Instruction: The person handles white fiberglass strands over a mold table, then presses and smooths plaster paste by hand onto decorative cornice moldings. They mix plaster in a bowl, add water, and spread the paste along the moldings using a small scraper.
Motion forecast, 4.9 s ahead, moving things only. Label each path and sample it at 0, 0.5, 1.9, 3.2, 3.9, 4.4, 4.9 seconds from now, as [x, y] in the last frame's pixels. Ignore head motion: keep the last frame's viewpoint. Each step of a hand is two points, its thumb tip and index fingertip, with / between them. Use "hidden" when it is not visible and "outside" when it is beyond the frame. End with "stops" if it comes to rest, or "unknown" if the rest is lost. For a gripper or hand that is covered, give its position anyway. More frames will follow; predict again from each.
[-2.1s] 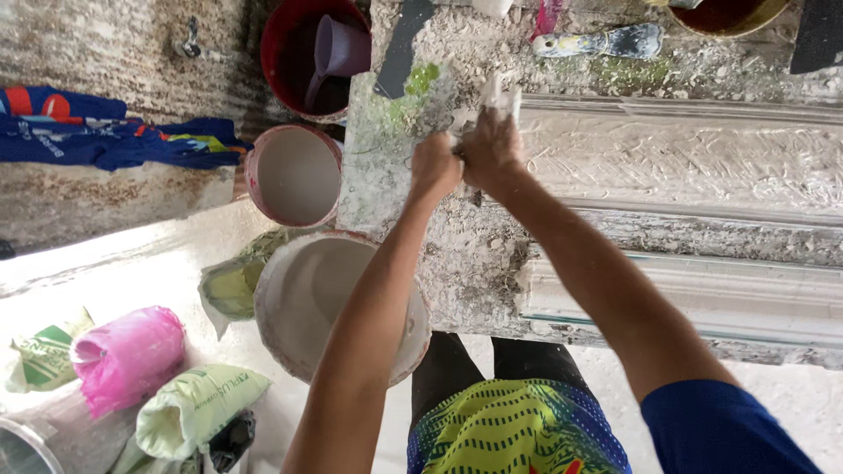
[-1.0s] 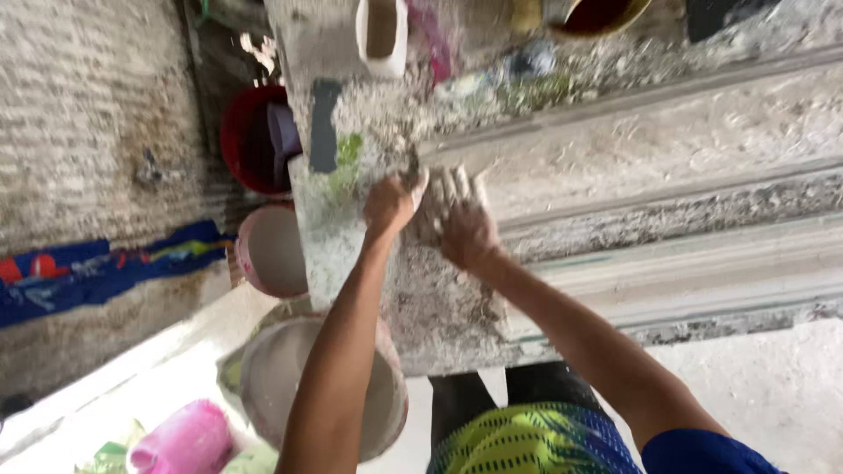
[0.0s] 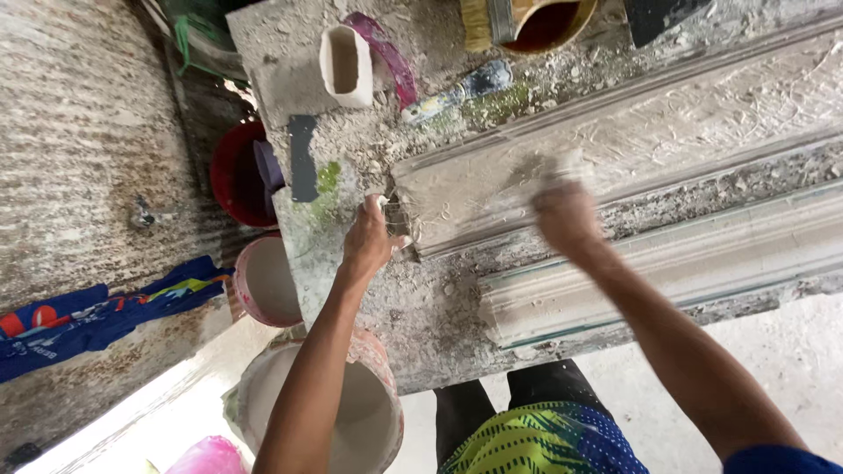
large plaster-coated pink mixing bucket: [320, 402] [320, 402] [383, 329] [367, 366] [365, 372] [369, 363] [371, 362]
left hand: [406, 237]/[374, 196] [265, 313]/[234, 280] [348, 304]/[330, 280] [337, 308]/[311, 279] [330, 299]/[306, 276] [322, 300]/[291, 280] [322, 297]/[293, 278]
right hand: [543, 184]/[541, 166] [475, 168]/[485, 149] [347, 289]/[345, 275] [402, 304]/[402, 291] [357, 292]/[357, 279] [361, 292]/[362, 280] [362, 288]/[364, 276]

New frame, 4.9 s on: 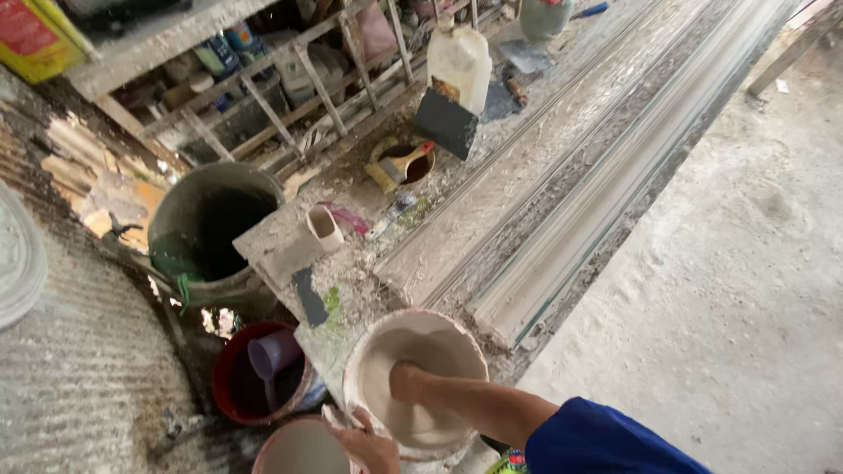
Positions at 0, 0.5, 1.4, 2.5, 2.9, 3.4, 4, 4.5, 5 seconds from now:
large plaster-coated pink mixing bucket: [416, 382] [428, 361] [431, 360] [410, 385] [406, 387] [404, 387] [415, 378] [432, 351] [432, 351]
left hand: [355, 409]/[324, 409] [366, 386]/[337, 386] [368, 384]/[336, 385] [351, 405]/[316, 412] [348, 411]/[318, 409] [344, 408]/[314, 406] [355, 407]/[320, 406] [367, 376]/[337, 380] [369, 376]/[336, 385]
right hand: [383, 393]/[381, 385] [398, 378]/[395, 371] [412, 364]/[410, 358] [393, 383]/[392, 378] [417, 396]/[416, 392] [412, 410]/[411, 405] [422, 389]/[421, 385] [449, 373]/[447, 370] [413, 385]/[411, 381]

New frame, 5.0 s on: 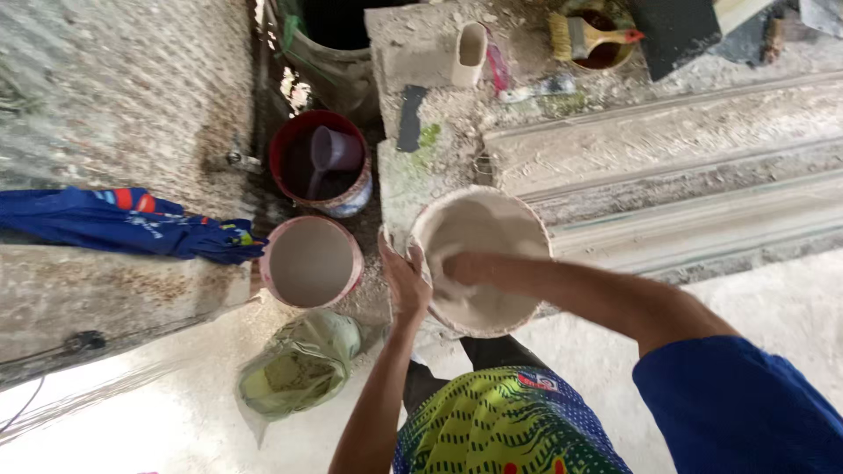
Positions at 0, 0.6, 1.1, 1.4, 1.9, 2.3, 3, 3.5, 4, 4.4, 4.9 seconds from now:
large plaster-coated pink mixing bucket: [479, 261] [483, 260] [481, 260] [479, 256] [451, 267] [425, 236] [383, 163] [420, 142] [562, 120] [691, 95] outside
left hand: [412, 243]/[379, 230] [404, 245]/[382, 229] [411, 243]/[381, 229] [416, 234]/[397, 243] [397, 254]/[376, 244] [377, 264]/[367, 260] [356, 174]/[344, 174] [408, 154]/[394, 138] [576, 129]/[577, 122] [737, 101]/[738, 97] outside
right hand: [439, 274]/[437, 270] [452, 249]/[454, 245] [458, 275]/[458, 271] [449, 231]/[454, 231] [512, 253]/[510, 238] [479, 201]/[477, 196] [417, 140]/[419, 139] [440, 123]/[444, 120] [563, 96]/[566, 90] [676, 78]/[675, 73] outside

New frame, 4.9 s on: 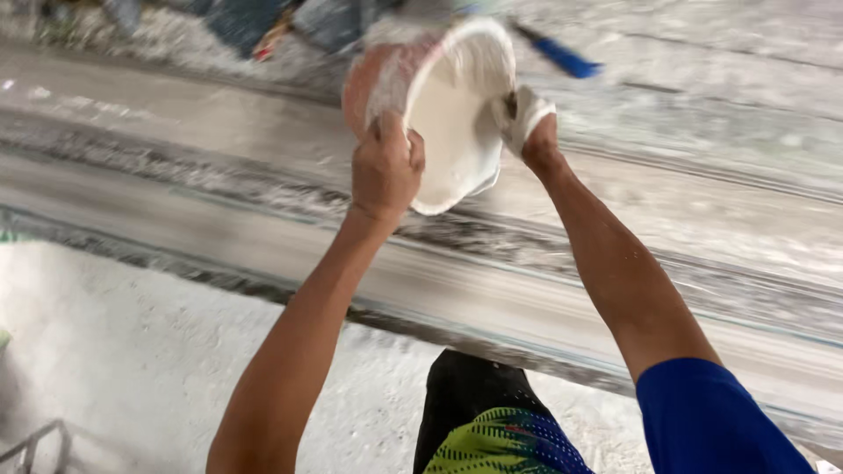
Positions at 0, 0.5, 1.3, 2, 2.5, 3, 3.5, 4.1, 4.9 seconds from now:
large plaster-coated pink mixing bucket: [435, 115] outside outside [558, 102] [171, 39] outside outside outside outside
left hand: [410, 133]/[399, 129] outside outside [552, 147]/[548, 134] [139, 76]/[123, 69] outside outside outside outside
right hand: [493, 102]/[509, 108] outside outside [600, 115]/[613, 123] [242, 50]/[262, 56] [29, 19]/[58, 29] outside/[5, 31] outside outside

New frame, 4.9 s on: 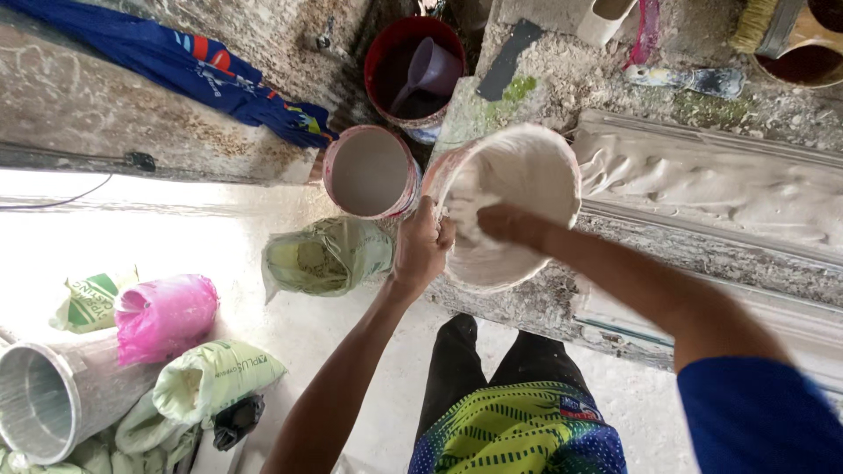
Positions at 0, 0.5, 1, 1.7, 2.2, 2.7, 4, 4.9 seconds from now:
large plaster-coated pink mixing bucket: [502, 207] [526, 218] [480, 180] [497, 185] [512, 187] [506, 197] [503, 192] [519, 192]
left hand: [445, 221]/[443, 216] [504, 245]/[495, 244] [422, 197]/[412, 178] [432, 205]/[425, 199] [445, 187]/[444, 172] [444, 190]/[440, 172] [445, 186]/[440, 169] [467, 177]/[466, 152]
right hand: [453, 211]/[442, 208] [492, 242]/[475, 239] [598, 172]/[579, 174] outside/[818, 150] [458, 167]/[455, 144] [486, 202]/[470, 192] [536, 169]/[531, 166] [470, 210]/[465, 210]

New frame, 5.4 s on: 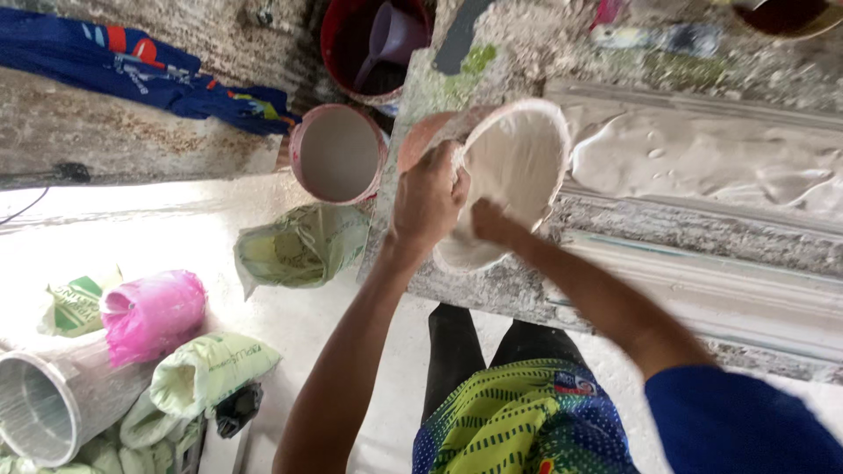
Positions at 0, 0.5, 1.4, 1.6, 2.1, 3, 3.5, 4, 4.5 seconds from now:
large plaster-coated pink mixing bucket: [487, 180] [461, 162] [471, 168] [474, 175] [435, 158] [462, 163] [477, 169] [423, 159] [400, 205]
left hand: [464, 166]/[458, 146] [406, 146]/[402, 138] [421, 165]/[415, 145] [434, 176]/[426, 158] [366, 174]/[361, 158] [401, 161]/[397, 136] [444, 163]/[440, 152] [360, 184]/[351, 173] [354, 258]/[341, 248]
right hand: [443, 200]/[437, 202] [515, 159]/[507, 156] [477, 149]/[474, 151] [486, 220]/[482, 224] [577, 78]/[567, 82] [396, 212]/[382, 207] [432, 176]/[419, 171] [530, 107]/[524, 109] [591, 28]/[582, 34]

